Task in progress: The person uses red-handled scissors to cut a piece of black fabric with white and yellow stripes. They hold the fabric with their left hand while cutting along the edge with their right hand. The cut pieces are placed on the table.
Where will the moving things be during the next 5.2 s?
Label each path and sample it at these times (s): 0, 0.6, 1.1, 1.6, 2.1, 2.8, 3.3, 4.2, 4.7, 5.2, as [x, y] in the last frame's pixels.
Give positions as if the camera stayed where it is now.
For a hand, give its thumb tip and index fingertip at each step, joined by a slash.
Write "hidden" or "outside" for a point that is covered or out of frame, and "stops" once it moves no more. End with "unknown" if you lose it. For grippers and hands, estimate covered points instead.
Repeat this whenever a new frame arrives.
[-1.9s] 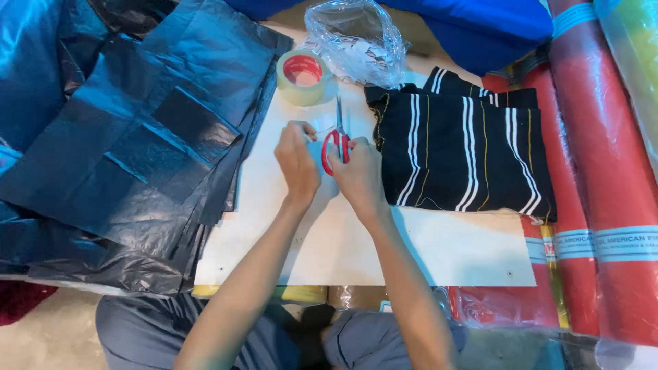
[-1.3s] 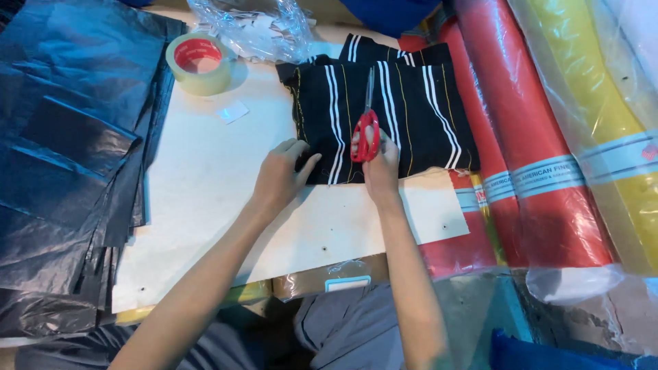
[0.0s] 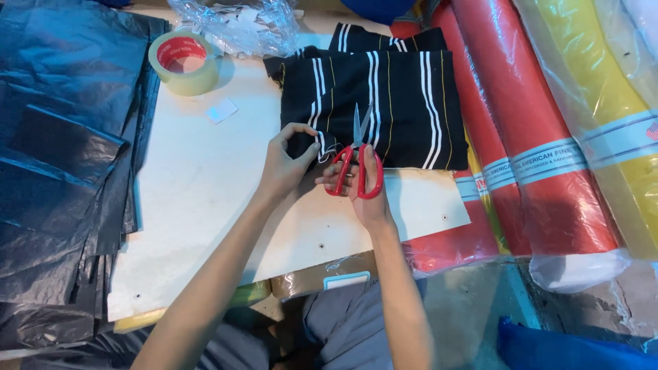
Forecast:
red-handled scissors: [358, 154] [367, 147] [357, 152] [372, 149] [348, 170] [352, 184] [339, 175] stops
left hand: [315, 145]/[317, 134] [329, 150]/[330, 134] [332, 145]/[328, 118] [330, 147]/[328, 124] [325, 136]/[316, 115] [327, 134]/[314, 111] [322, 141]/[318, 118] [318, 145]/[315, 116] [316, 143]/[311, 110] [316, 146]/[316, 113]
right hand: [371, 149]/[343, 156] [347, 152]/[367, 144] [338, 154]/[354, 147] [351, 156]/[371, 146] [345, 169]/[342, 175] [347, 179]/[338, 202] [333, 172]/[330, 195] stops

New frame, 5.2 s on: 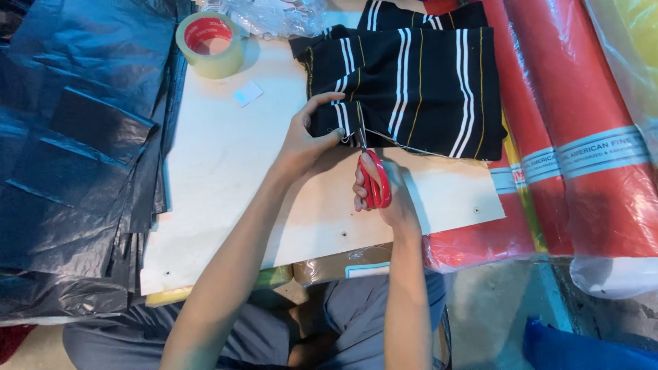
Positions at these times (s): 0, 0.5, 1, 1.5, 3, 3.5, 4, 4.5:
left hand: [345, 131]/[346, 96] [344, 128]/[340, 97] [344, 129]/[340, 94] [346, 133]/[344, 97] [349, 122]/[346, 97] [354, 131]/[333, 80] stops

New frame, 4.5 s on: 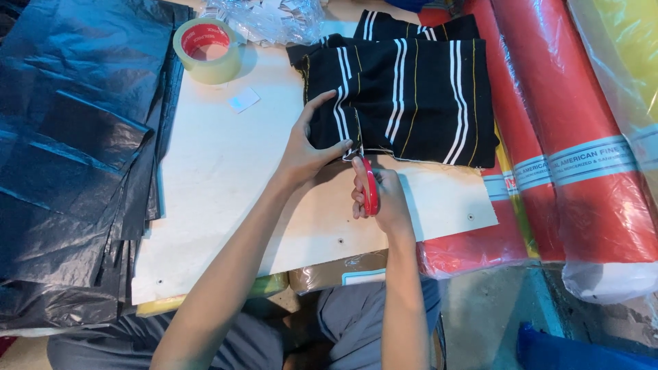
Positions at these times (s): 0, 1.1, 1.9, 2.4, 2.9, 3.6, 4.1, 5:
left hand: [352, 141]/[334, 90] [352, 137]/[337, 112] [356, 139]/[338, 117] [354, 140]/[335, 116] [350, 124]/[337, 123] [351, 120]/[338, 130] [354, 125]/[341, 134] [353, 127]/[340, 137]
right hand: [354, 159]/[354, 188] [365, 159]/[350, 186] [369, 156]/[352, 186] [368, 159]/[354, 187] [363, 153]/[350, 180] stops

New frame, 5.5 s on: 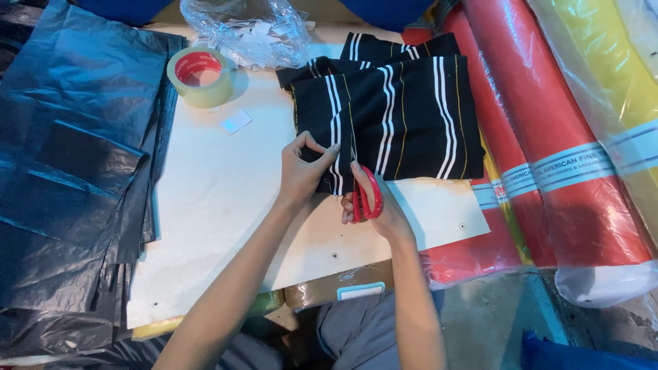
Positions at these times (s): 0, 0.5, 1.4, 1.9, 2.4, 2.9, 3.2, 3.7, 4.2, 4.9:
left hand: [336, 145]/[324, 153] [337, 148]/[326, 155] [337, 152]/[328, 159] [310, 123]/[280, 106] [342, 124]/[338, 105] [336, 139]/[346, 131] [336, 138]/[343, 132] [340, 147]/[343, 140] stops
right hand: [352, 173]/[340, 192] [362, 156]/[344, 174] [361, 157]/[351, 174] [357, 156]/[351, 184] [360, 158]/[353, 185] [358, 155]/[350, 185] [357, 160]/[352, 188] stops

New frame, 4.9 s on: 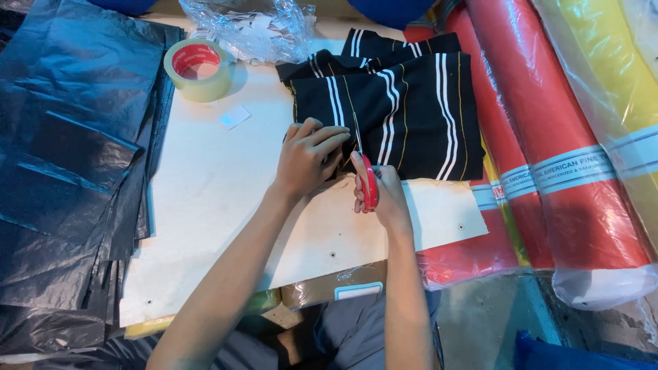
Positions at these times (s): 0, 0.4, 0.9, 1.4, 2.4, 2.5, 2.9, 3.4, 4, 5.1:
left hand: [345, 148]/[345, 136] [346, 149]/[348, 137] [343, 145]/[346, 122] [337, 140]/[344, 127] [342, 150]/[348, 136] stops

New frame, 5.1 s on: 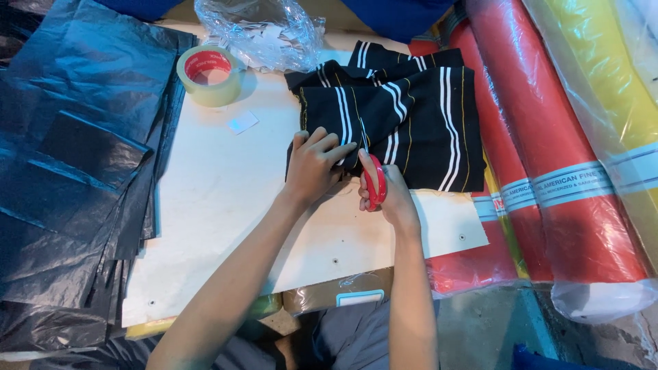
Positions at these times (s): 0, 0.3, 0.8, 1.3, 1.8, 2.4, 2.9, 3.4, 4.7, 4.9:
red-handled scissors: [371, 166] [370, 166] [370, 168] [375, 188] [356, 156] [355, 187] [337, 194] [331, 182] [337, 176] [344, 174]
black fabric with white and yellow stripes: [388, 126] [388, 127] [386, 126] [390, 129] [370, 129] [368, 123] [363, 118] stops
left hand: [345, 164]/[352, 146] [347, 164]/[352, 147] [339, 155]/[341, 138] [323, 146]/[322, 134] [289, 194]/[296, 178] [312, 233]/[314, 209] [282, 158]/[282, 163] [283, 160]/[283, 140] [249, 135]/[245, 143] [293, 115]/[285, 118]
right hand: [359, 153]/[358, 185] [358, 153]/[359, 186] [360, 158]/[359, 188] [363, 172]/[361, 198] [341, 136]/[345, 165] [343, 177]/[349, 208] [331, 183]/[330, 216] [330, 172]/[322, 206] [343, 157]/[326, 194] [350, 157]/[335, 195]

